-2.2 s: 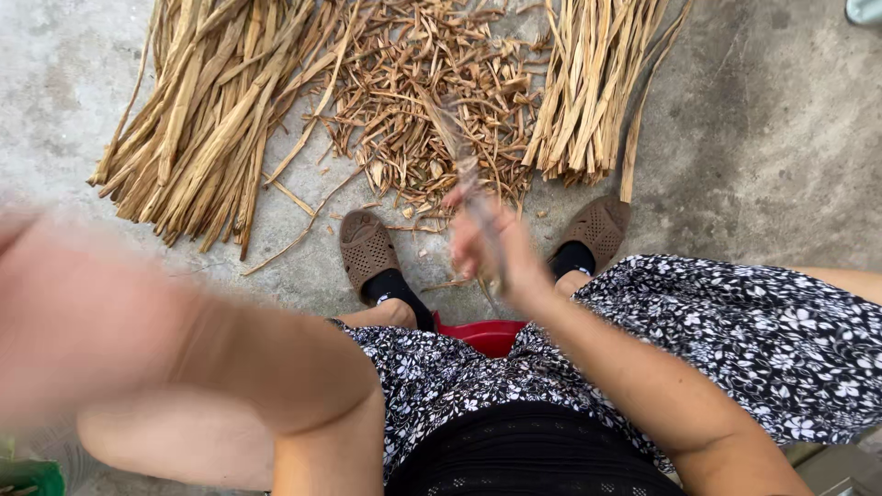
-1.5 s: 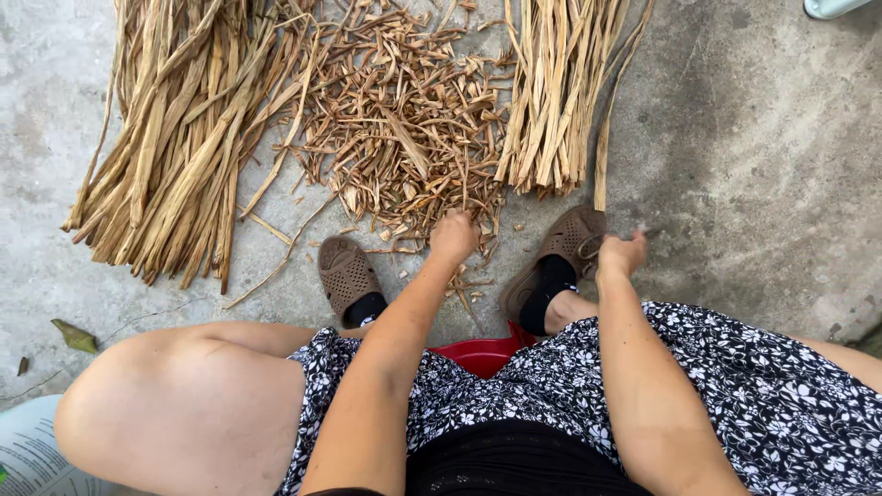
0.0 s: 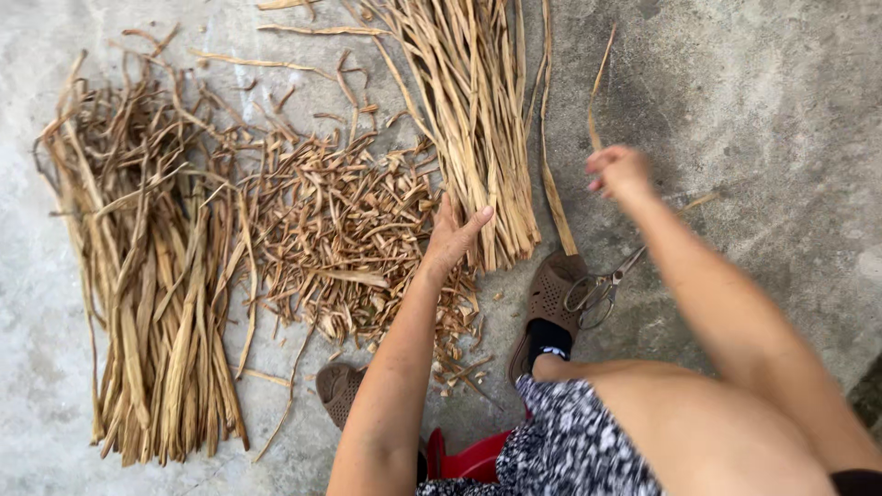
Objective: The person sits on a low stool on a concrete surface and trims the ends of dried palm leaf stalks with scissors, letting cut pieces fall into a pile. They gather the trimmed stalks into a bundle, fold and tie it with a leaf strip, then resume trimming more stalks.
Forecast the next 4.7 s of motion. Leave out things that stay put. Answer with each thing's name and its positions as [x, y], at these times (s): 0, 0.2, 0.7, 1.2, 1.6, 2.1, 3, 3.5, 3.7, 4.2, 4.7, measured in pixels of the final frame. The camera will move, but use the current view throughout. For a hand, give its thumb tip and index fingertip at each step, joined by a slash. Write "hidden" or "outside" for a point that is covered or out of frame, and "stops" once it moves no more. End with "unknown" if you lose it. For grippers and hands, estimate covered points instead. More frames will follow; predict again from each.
bundle of trimmed dried stalks: [466, 117] [471, 119] [476, 121] [479, 121] [485, 128] [491, 133] [494, 135] [489, 139] [489, 139] [486, 134] [485, 127]
thin dried leaf strip: [598, 147] [563, 171] [540, 172] [547, 114] [556, 102] [592, 223] [576, 162] [554, 173] [546, 158] [496, 170] [514, 172]
left hand: [498, 204]/[441, 186] [509, 195]/[442, 184] [518, 176]/[473, 189] [496, 160]/[497, 178] [501, 166]/[514, 184] [515, 172]/[501, 195] [475, 173]/[476, 180] [482, 171]/[482, 172] [473, 175]/[475, 181] [474, 184]/[479, 177] [513, 183]/[511, 165]
right hand: [591, 143]/[580, 146] [544, 163]/[545, 169] [515, 168]/[505, 174] [524, 161]/[513, 172] [534, 158]/[517, 177] [504, 166]/[505, 174] [559, 158]/[556, 160] [548, 165]/[535, 162] [544, 156]/[540, 154] [513, 174]/[503, 167] [496, 176]/[494, 176]

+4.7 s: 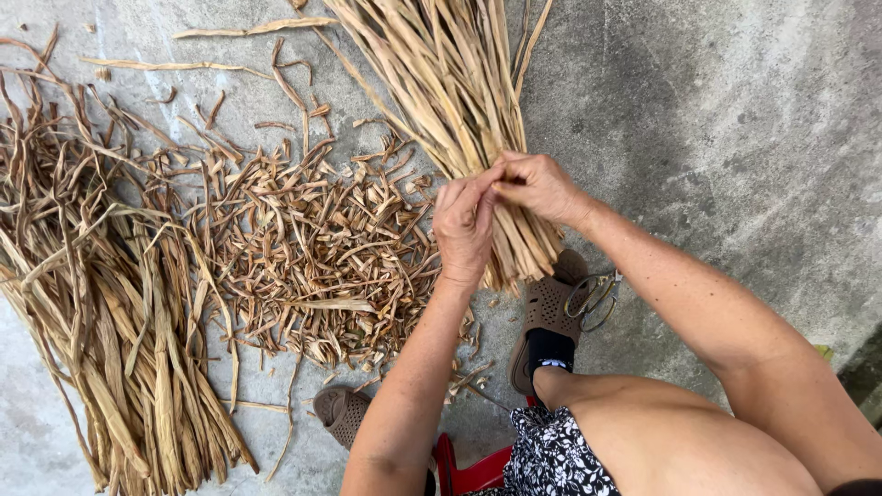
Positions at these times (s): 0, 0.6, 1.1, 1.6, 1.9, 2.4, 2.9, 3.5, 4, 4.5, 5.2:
bundle of trimmed dried stalks: [458, 121] [488, 106] [495, 99] [488, 81] [500, 56] outside outside outside outside outside outside
thin dried leaf strip: [496, 176] [558, 162] [543, 174] [587, 180] [616, 185] outside outside outside outside outside outside
left hand: [497, 187]/[492, 167] [536, 203]/[553, 154] [559, 191]/[563, 177] [581, 187]/[576, 179] [595, 179]/[598, 173] unknown
right hand: [476, 185]/[474, 182] [533, 175]/[527, 182] [544, 177]/[546, 164] [561, 192]/[574, 152] [574, 171]/[591, 135] outside outside outside outside/[441, 494] outside outside

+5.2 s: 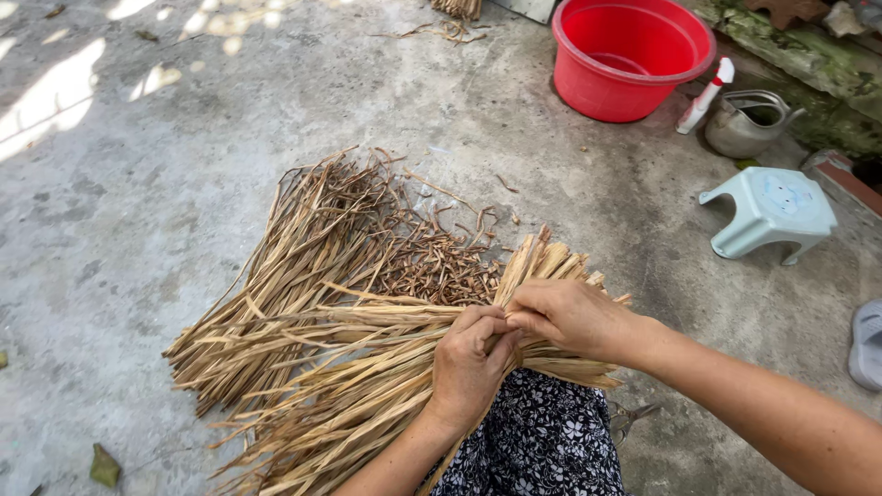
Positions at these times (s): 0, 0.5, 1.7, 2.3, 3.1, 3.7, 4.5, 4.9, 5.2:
bundle of trimmed dried stalks: [420, 361] [411, 371] [422, 358] [421, 354] [419, 355] [440, 357] [431, 168] [468, 202] [478, 256]
thin dried leaf strip: [510, 325] [525, 336] [506, 323] [497, 324] [498, 330] [493, 347] hidden hidden hidden
left hand: [519, 333]/[508, 329] [521, 341]/[517, 328] [502, 341]/[494, 299] [498, 344]/[492, 326] [501, 344]/[489, 335] [487, 337]/[471, 325] [430, 218]/[419, 123] [483, 269]/[441, 129] [495, 316]/[449, 179]
right hand: [516, 323]/[521, 315] [531, 357]/[544, 360] [510, 316]/[515, 299] [505, 344]/[521, 324] [508, 330]/[511, 319] [557, 441]/[523, 408] [472, 210]/[465, 150] [473, 258]/[467, 185] [495, 323]/[488, 179]

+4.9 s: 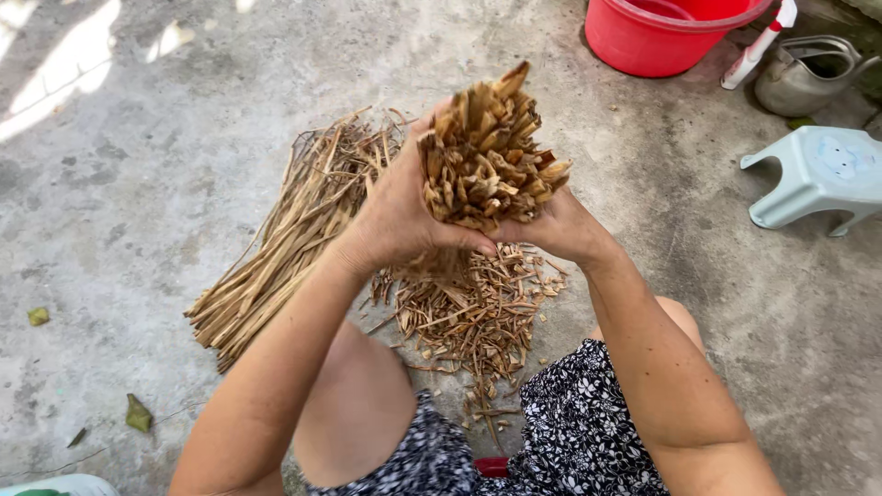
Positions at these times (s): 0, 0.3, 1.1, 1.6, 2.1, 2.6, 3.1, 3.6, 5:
bundle of trimmed dried stalks: [480, 179] [486, 241] [491, 301] [493, 310] [483, 334] [474, 337] [475, 333] [495, 377] [458, 374]
long flat dried leaf strip: [350, 287] [350, 287] [350, 287] [350, 287] [350, 287] [350, 287] [350, 287] [350, 287] [386, 255]
left hand: [493, 254]/[451, 97] [503, 307]/[457, 154] [526, 349]/[493, 250] [512, 342]/[497, 283] [508, 356]/[492, 299] [498, 360]/[488, 310] [513, 347]/[487, 305] [538, 412]/[524, 343] [514, 407]/[499, 345]
right hand: [483, 242]/[481, 158] [501, 316]/[503, 154] [483, 335]/[475, 246] [471, 325]/[471, 266] [467, 330]/[479, 309] [452, 337]/[454, 295] [482, 324]/[481, 304] [530, 225]/[522, 227] [403, 268]/[406, 259]

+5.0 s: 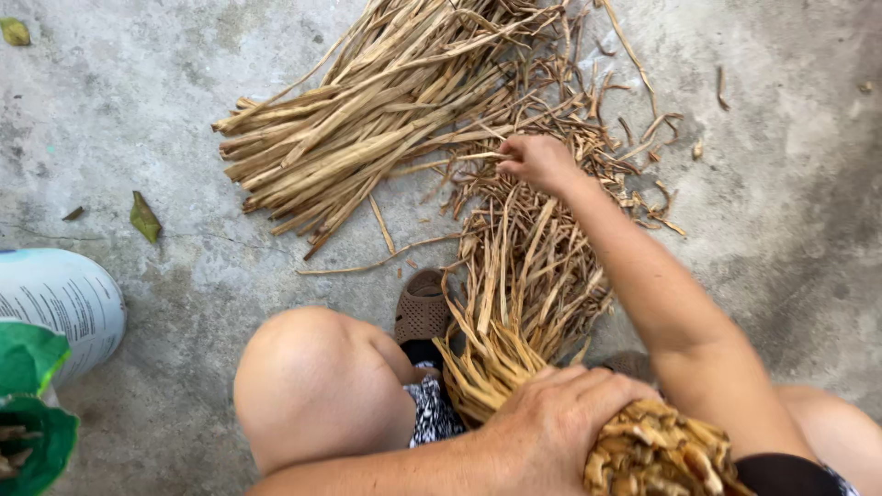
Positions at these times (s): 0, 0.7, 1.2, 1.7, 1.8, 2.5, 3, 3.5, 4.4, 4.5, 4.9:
bundle of trimmed dried stalks: [572, 413] [665, 495] [646, 484] [633, 489] [633, 489] [648, 473] [659, 472] [648, 484] outside outside outside
long flat dried leaf strip: [496, 154] [730, 256] outside [640, 474] [648, 469] outside outside outside outside outside outside
left hand: [630, 495]/[644, 413] outside/[714, 461] outside/[663, 410] [489, 458]/[524, 425] [474, 485]/[499, 445] outside outside [528, 478]/[542, 494] outside outside [584, 409]/[582, 459]
right hand: [494, 165]/[500, 154] [726, 193]/[714, 183] [682, 361]/[667, 352] [724, 421]/[717, 396] [761, 456]/[759, 429] outside outside [820, 482]/outside outside outside outside

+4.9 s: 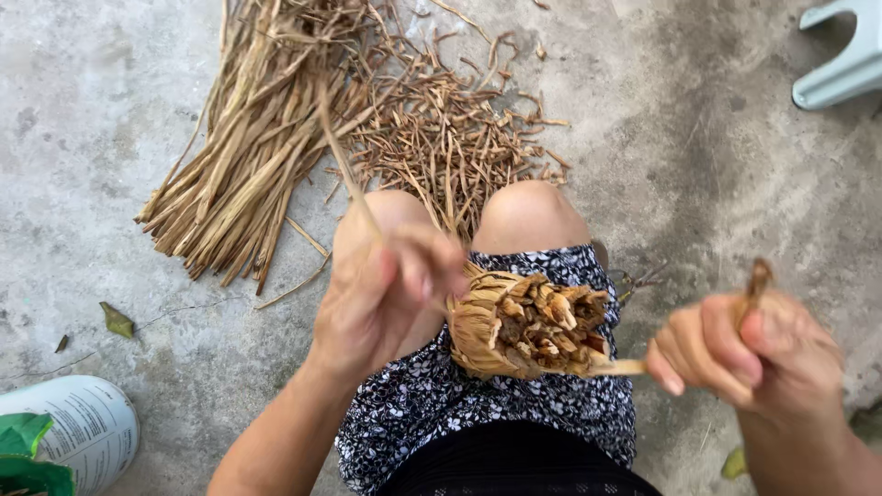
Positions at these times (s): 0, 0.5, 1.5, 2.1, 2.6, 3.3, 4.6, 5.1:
bundle of trimmed dried stalks: [517, 324] [528, 338] [511, 349] [510, 346] [504, 366] [488, 361] [463, 280] [481, 273]
long flat dried leaf strip: [531, 369] [520, 313] [521, 277] [537, 277] [508, 331] [502, 320] [470, 221] [487, 214]
left hand: [384, 249]/[420, 297] [553, 216]/[571, 235] [545, 254]/[553, 257] [545, 277]/[530, 261] [473, 333]/[461, 320] [488, 431]/[495, 290] [471, 319]/[458, 223] [494, 304]/[479, 217]
right hand: [772, 311]/[763, 376] [626, 195]/[598, 201] [573, 298]/[562, 294] [546, 273]/[534, 259] [591, 342]/[587, 330] [604, 262]/[604, 261] [633, 276]/[626, 278] [516, 224]/[516, 220]

